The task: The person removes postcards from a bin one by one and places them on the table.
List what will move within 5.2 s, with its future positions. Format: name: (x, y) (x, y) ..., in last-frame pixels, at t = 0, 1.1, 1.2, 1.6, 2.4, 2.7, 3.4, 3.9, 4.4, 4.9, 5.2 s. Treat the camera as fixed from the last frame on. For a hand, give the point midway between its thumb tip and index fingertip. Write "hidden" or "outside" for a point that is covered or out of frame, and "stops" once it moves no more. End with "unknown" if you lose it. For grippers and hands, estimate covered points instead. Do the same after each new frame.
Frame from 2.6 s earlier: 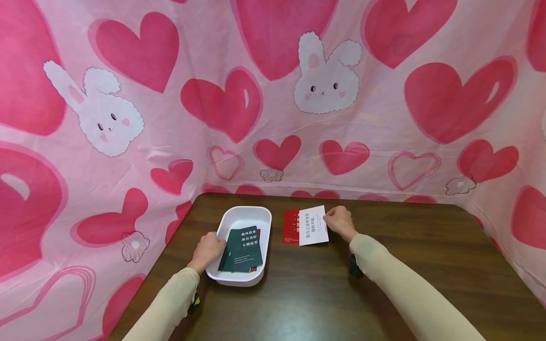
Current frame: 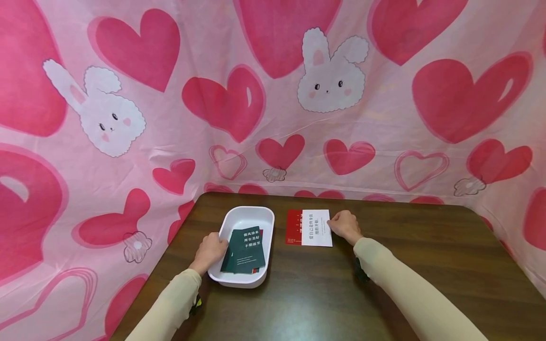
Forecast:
right hand: (332, 226) (332, 226) (332, 226) (331, 226) (332, 226) (332, 226) (332, 221) (330, 208) (329, 196) (321, 187) (313, 184)

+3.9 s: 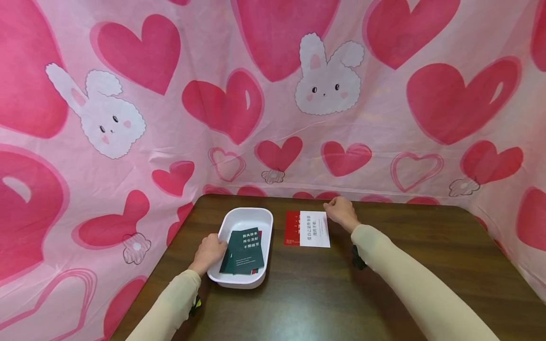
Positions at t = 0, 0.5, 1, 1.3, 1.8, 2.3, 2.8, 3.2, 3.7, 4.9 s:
right hand: (327, 209) (326, 197) (319, 188) (311, 185) (288, 185) (272, 185) (253, 192) (242, 207) (237, 226) (239, 245)

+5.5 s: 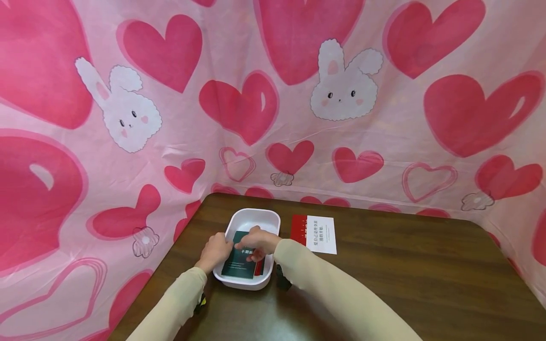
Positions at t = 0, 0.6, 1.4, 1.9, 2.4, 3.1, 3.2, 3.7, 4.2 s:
dark green postcard with small white text: (243, 255) (243, 255) (238, 248) (240, 247) (243, 248) (246, 249) (247, 249) (249, 245) (252, 240)
right hand: (242, 245) (237, 241) (251, 235) (248, 245) (252, 245) (256, 244) (257, 244) (256, 240) (259, 236)

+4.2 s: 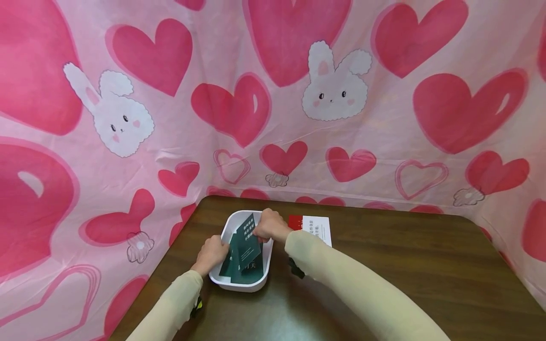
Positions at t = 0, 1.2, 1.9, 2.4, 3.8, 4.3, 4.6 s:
dark green postcard with small white text: (248, 242) (260, 232) (271, 228) (281, 225) (310, 226) (319, 228) (326, 229)
right hand: (254, 237) (267, 227) (281, 227) (292, 225) (323, 228) (333, 231) (339, 233)

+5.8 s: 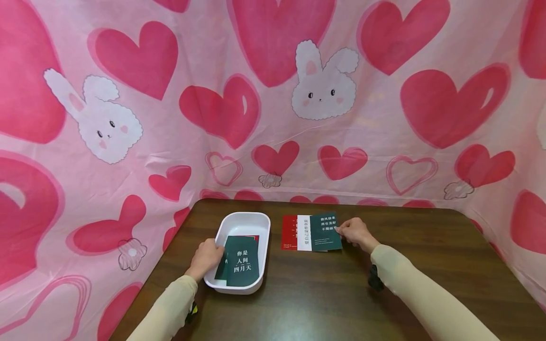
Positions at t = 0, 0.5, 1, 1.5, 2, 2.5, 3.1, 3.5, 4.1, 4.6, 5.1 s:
right hand: (339, 235) (340, 238) (340, 238) (341, 237) (342, 237) (342, 237) (342, 238) (342, 239) (341, 238) (340, 237) (334, 222)

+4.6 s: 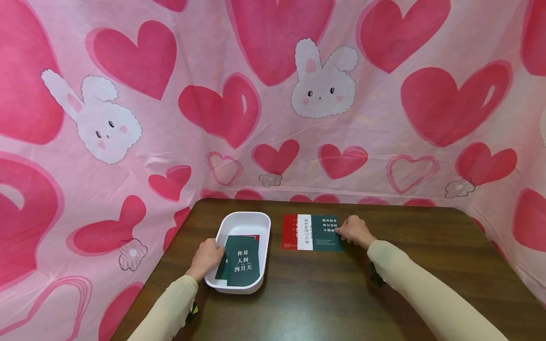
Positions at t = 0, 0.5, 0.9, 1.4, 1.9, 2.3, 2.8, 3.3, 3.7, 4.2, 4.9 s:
right hand: (340, 236) (335, 222) (323, 212) (303, 206) (277, 205) (262, 211) (247, 222) (242, 235) (241, 243) (238, 250) (239, 249)

